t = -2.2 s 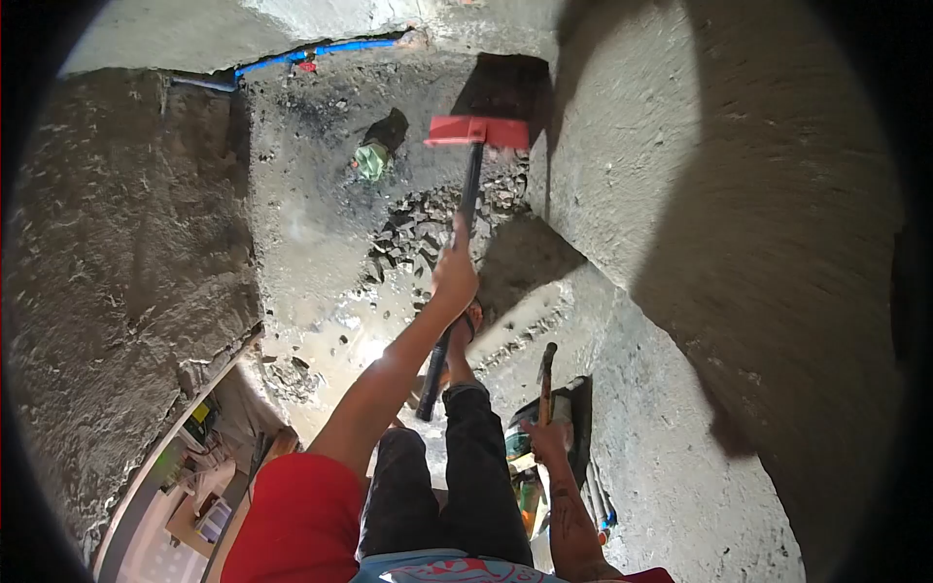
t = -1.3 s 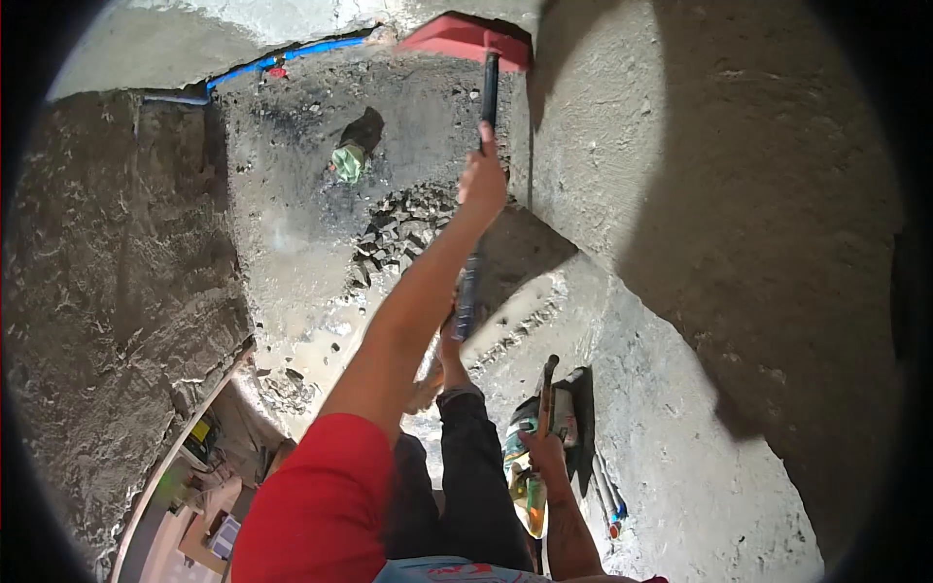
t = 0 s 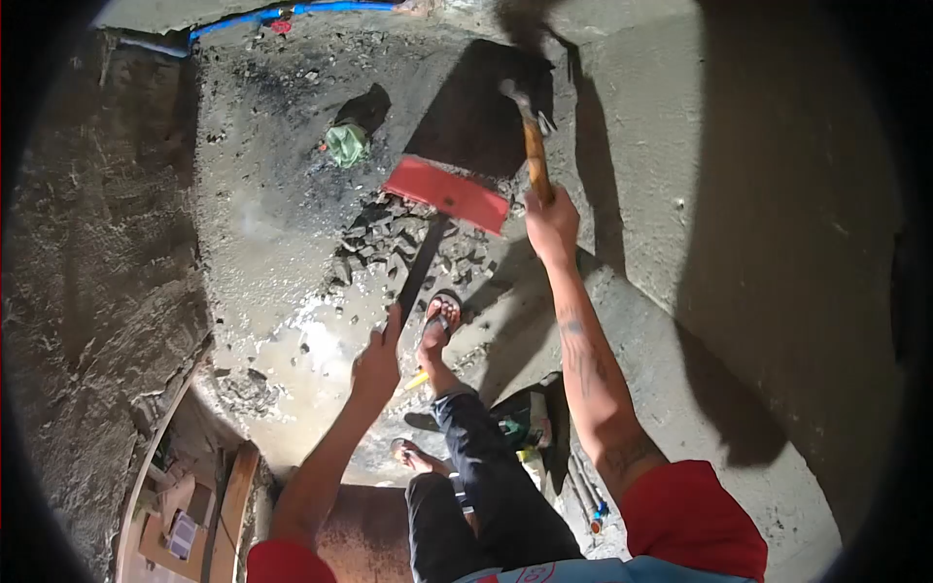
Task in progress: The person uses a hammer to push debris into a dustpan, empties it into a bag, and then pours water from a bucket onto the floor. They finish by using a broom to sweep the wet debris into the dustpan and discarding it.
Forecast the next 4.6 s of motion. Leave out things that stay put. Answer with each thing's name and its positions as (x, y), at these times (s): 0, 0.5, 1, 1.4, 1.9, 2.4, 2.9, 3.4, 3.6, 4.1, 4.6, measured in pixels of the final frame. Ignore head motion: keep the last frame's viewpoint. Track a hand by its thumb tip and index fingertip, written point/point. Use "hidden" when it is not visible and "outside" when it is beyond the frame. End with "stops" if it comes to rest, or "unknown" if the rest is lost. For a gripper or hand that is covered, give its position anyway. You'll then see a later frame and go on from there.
red long-handled dustpan: (445, 200) (299, 319) (260, 353) (273, 369) (331, 281) (341, 270) (336, 289) (328, 290) (321, 279) (330, 269) (339, 281)
wooden-handled claw hammer: (534, 149) (515, 101) (425, 217) (514, 266) (509, 233) (390, 258) (405, 192) (390, 300) (500, 308) (367, 270) (470, 256)
left hand: (388, 350)/(389, 305) (355, 466)/(318, 451) (269, 438)/(280, 445) (256, 415)/(260, 425) (288, 341)/(290, 360) (318, 327)/(317, 346) (312, 353)/(315, 366) (293, 361)/(297, 364) (272, 332)/(268, 336) (290, 307)/(286, 313) (298, 333)/(298, 340)
right hand: (534, 187)/(544, 190) (511, 124)/(518, 88) (432, 247)/(430, 226) (509, 289)/(512, 284) (479, 255)/(486, 260) (381, 279)/(402, 243) (399, 212)/(408, 174) (386, 333)/(398, 318) (483, 310)/(480, 319) (342, 282)/(352, 278) (440, 276)/(448, 264)

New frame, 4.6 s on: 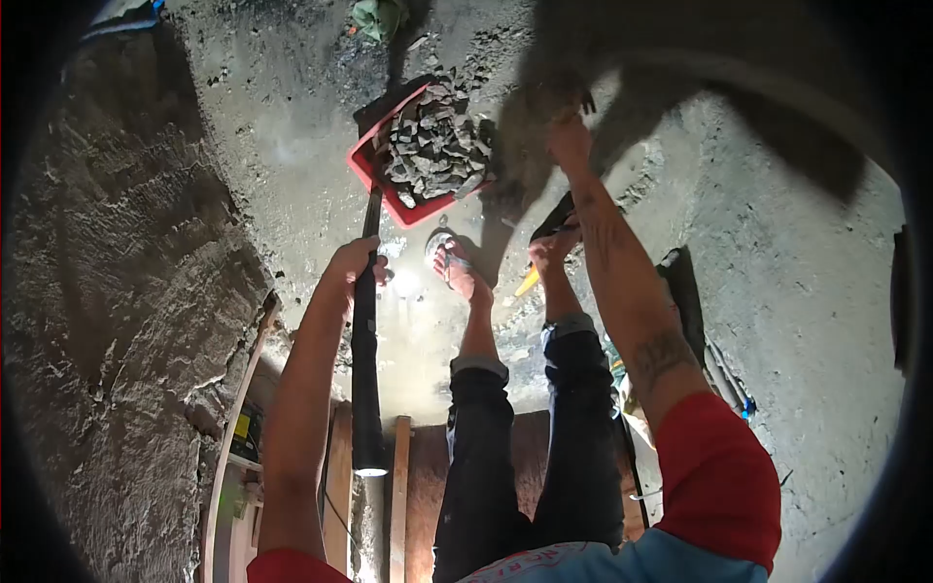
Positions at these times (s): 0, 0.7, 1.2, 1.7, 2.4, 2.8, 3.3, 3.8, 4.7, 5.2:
red long-handled dustpan: (418, 154) (413, 158) (400, 153) (402, 166) (410, 169) (414, 168) (439, 209) (596, 407) (636, 441) (659, 445)
wooden-handled claw hammer: (569, 108) (496, 222) (440, 172) (455, 167) (459, 185) (512, 265) (665, 426) (641, 471) (654, 439) (645, 428)
left hand: (376, 238)/(378, 248) (337, 252)/(333, 254) (332, 217)/(324, 222) (376, 241)/(373, 252) (363, 249)/(358, 254) (361, 250)/(359, 254) (358, 353)/(351, 351) (441, 536)/(432, 543) (593, 484)/(595, 483) (640, 476)/(649, 475)
right hand: (539, 138)/(545, 124) (510, 231)/(527, 225) (421, 211)/(425, 207) (429, 199)/(446, 185) (448, 222)/(451, 226) (509, 306)/(509, 286) (647, 460)/(651, 446) (619, 494)/(615, 494) (647, 433)/(635, 436) (628, 440)/(626, 438)

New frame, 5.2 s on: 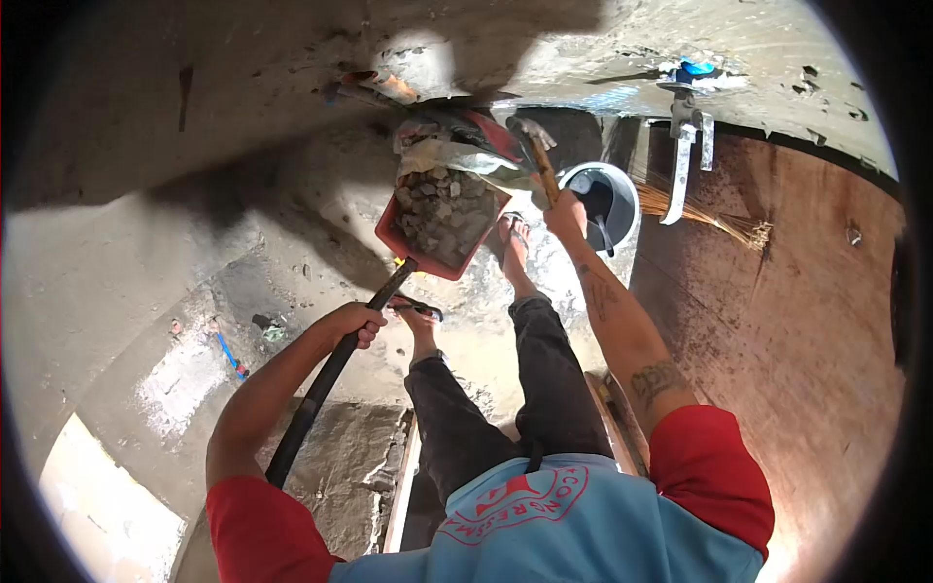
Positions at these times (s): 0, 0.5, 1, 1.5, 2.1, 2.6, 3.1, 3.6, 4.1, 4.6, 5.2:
red long-handled dustpan: (440, 223) (463, 203) (506, 199) (523, 220) (507, 235) (414, 275) (352, 214) (329, 198) (329, 190) (329, 190) (325, 225)
wooden-handled claw hammer: (542, 163) (535, 172) (556, 157) (558, 144) (563, 144) (565, 140) (546, 141) (544, 145) (550, 146) (556, 131) (524, 222)
green and yellow woven sack: (455, 149) (464, 152) (465, 151) (467, 151) (464, 156) (478, 169) (489, 167) (495, 164) (504, 166) (498, 162) (494, 151)
left hand: (390, 315)/(374, 313) (399, 297)/(384, 294) (433, 239)/(435, 253) (440, 238)/(453, 264) (401, 297)/(392, 314) (340, 352)/(338, 365) (314, 280)/(314, 283) (356, 217)/(363, 210) (434, 195)/(440, 199) (402, 217)/(407, 222) (335, 222)/(317, 223)
right hand: (549, 202)/(558, 197) (528, 213)/(544, 208) (544, 197)/(548, 199) (534, 179)/(546, 188) (546, 185)/(548, 192) (553, 167)/(561, 170) (547, 169)/(555, 166) (547, 160)/(552, 156) (549, 162)/(558, 159) (549, 149)/(560, 149) (528, 233)/(521, 213)

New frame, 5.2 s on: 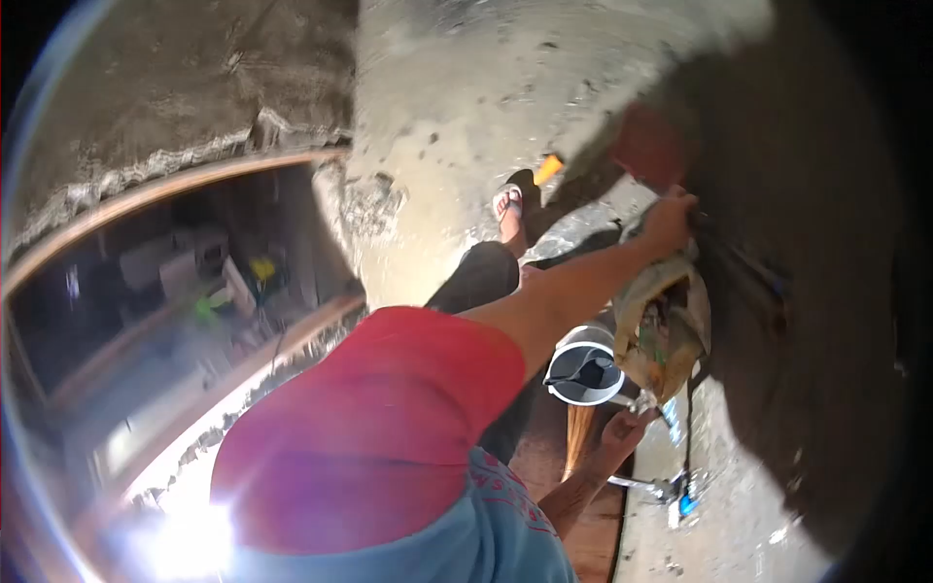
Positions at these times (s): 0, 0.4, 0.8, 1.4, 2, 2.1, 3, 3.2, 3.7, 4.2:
red long-handled dustpan: (653, 149) (545, 97) (331, 196) (313, 279) (340, 274) (341, 276) (346, 283) (349, 279) (348, 282) (349, 288)
wooden-handled claw hammer: (644, 408) (602, 378) (501, 241) (368, 95) (365, 174) (375, 190) (338, 183) (364, 203) (369, 253) (359, 256)
green and yellow woven sack: (662, 324) (661, 307) (652, 265) stops
left hand: (687, 220)/(694, 201) (472, 172)/(470, 158) (311, 274)/(309, 266) (291, 305)/(290, 305) (329, 316)/(333, 316) (332, 315)/(336, 314) (344, 329)/(345, 327) (348, 316)/(348, 315) stops
right hand: (639, 413)/(649, 403) (577, 395)/(585, 395) (554, 221)/(544, 238) (379, 103)/(387, 100) (381, 189)/(379, 185) (392, 208)/(389, 207) (356, 194)/(357, 193) (378, 213)/(375, 204) (377, 259)/(377, 251) (362, 259)/(368, 252)

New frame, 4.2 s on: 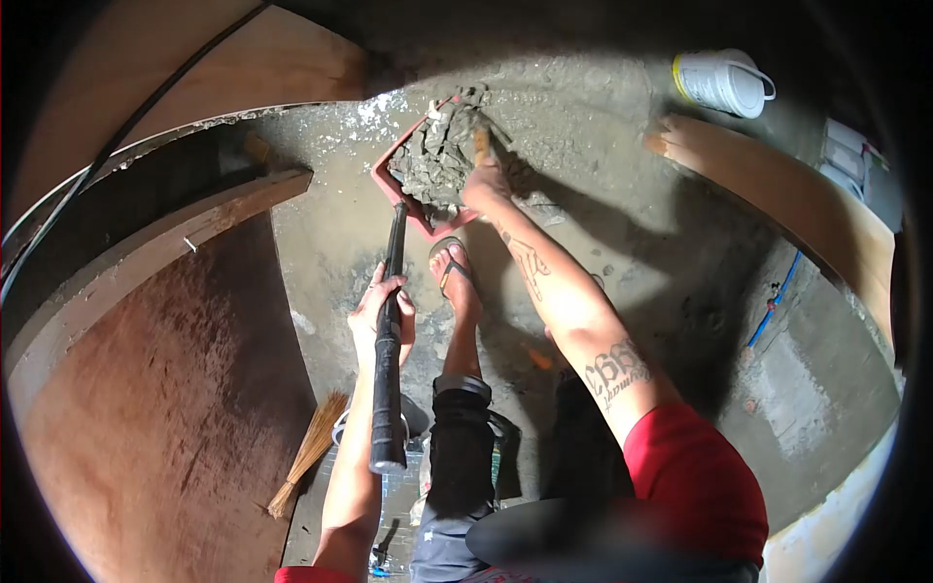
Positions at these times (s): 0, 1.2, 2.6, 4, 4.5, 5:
red long-handled dustpan: (430, 168) (449, 170) (457, 182) (580, 512) (495, 555) (469, 552)
wooden-handled claw hammer: (481, 146) (557, 177) (493, 241) (468, 575) outside (421, 577)
left hand: (403, 286)/(403, 278) (375, 288)/(383, 289) (291, 268)/(298, 276) outside outside outside
right hand: (480, 166)/(488, 169) (513, 198)/(519, 200) (477, 281)/(481, 267) outside/(459, 574) outside (409, 582)/(409, 578)

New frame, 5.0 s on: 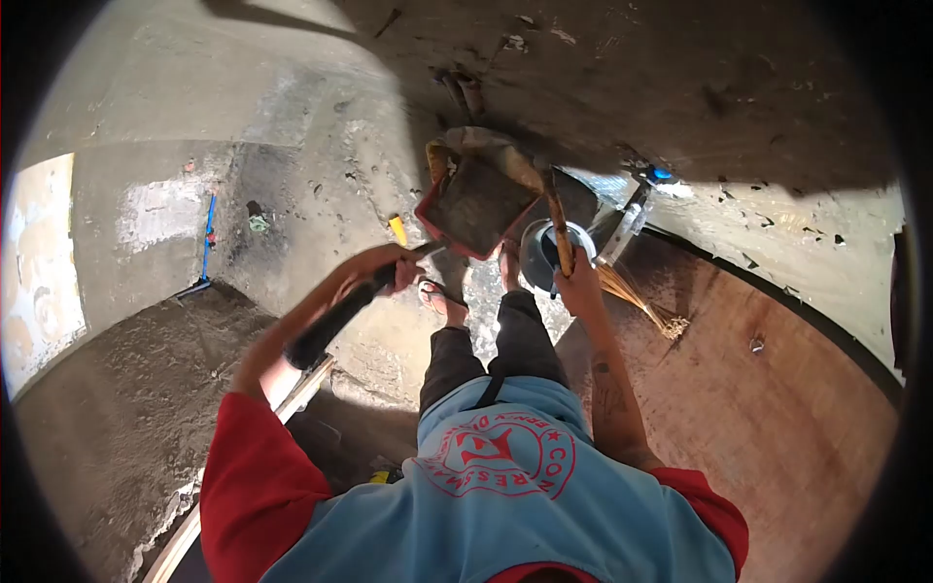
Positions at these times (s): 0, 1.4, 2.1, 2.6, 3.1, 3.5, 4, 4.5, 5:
red long-handled dustpan: (475, 204) (470, 194) (478, 202) (444, 204) (378, 276) (383, 337) (372, 357) (359, 344) (359, 344)
wooden-handled claw hammer: (560, 227) (533, 193) (547, 202) (526, 216) (501, 237) (398, 273) (341, 303) (378, 286) (414, 269)
green and yellow woven sack: (481, 149) (500, 166) (511, 170) (488, 174) stops
left hand: (419, 252)/(422, 266) (482, 135)/(461, 138) (488, 140)/(466, 146) (381, 190)/(383, 204) (337, 360)/(340, 356) (356, 389)/(357, 391) (346, 400)/(354, 400) (349, 363)/(361, 361) (430, 267)/(429, 273)
right hand: (562, 268)/(573, 249) (514, 210)/(517, 210) (521, 206)/(524, 210) (529, 241)/(534, 241) (491, 263)/(497, 265) (404, 298)/(411, 295) (349, 323)/(357, 322) (377, 303)/(384, 308) (540, 258)/(555, 267)

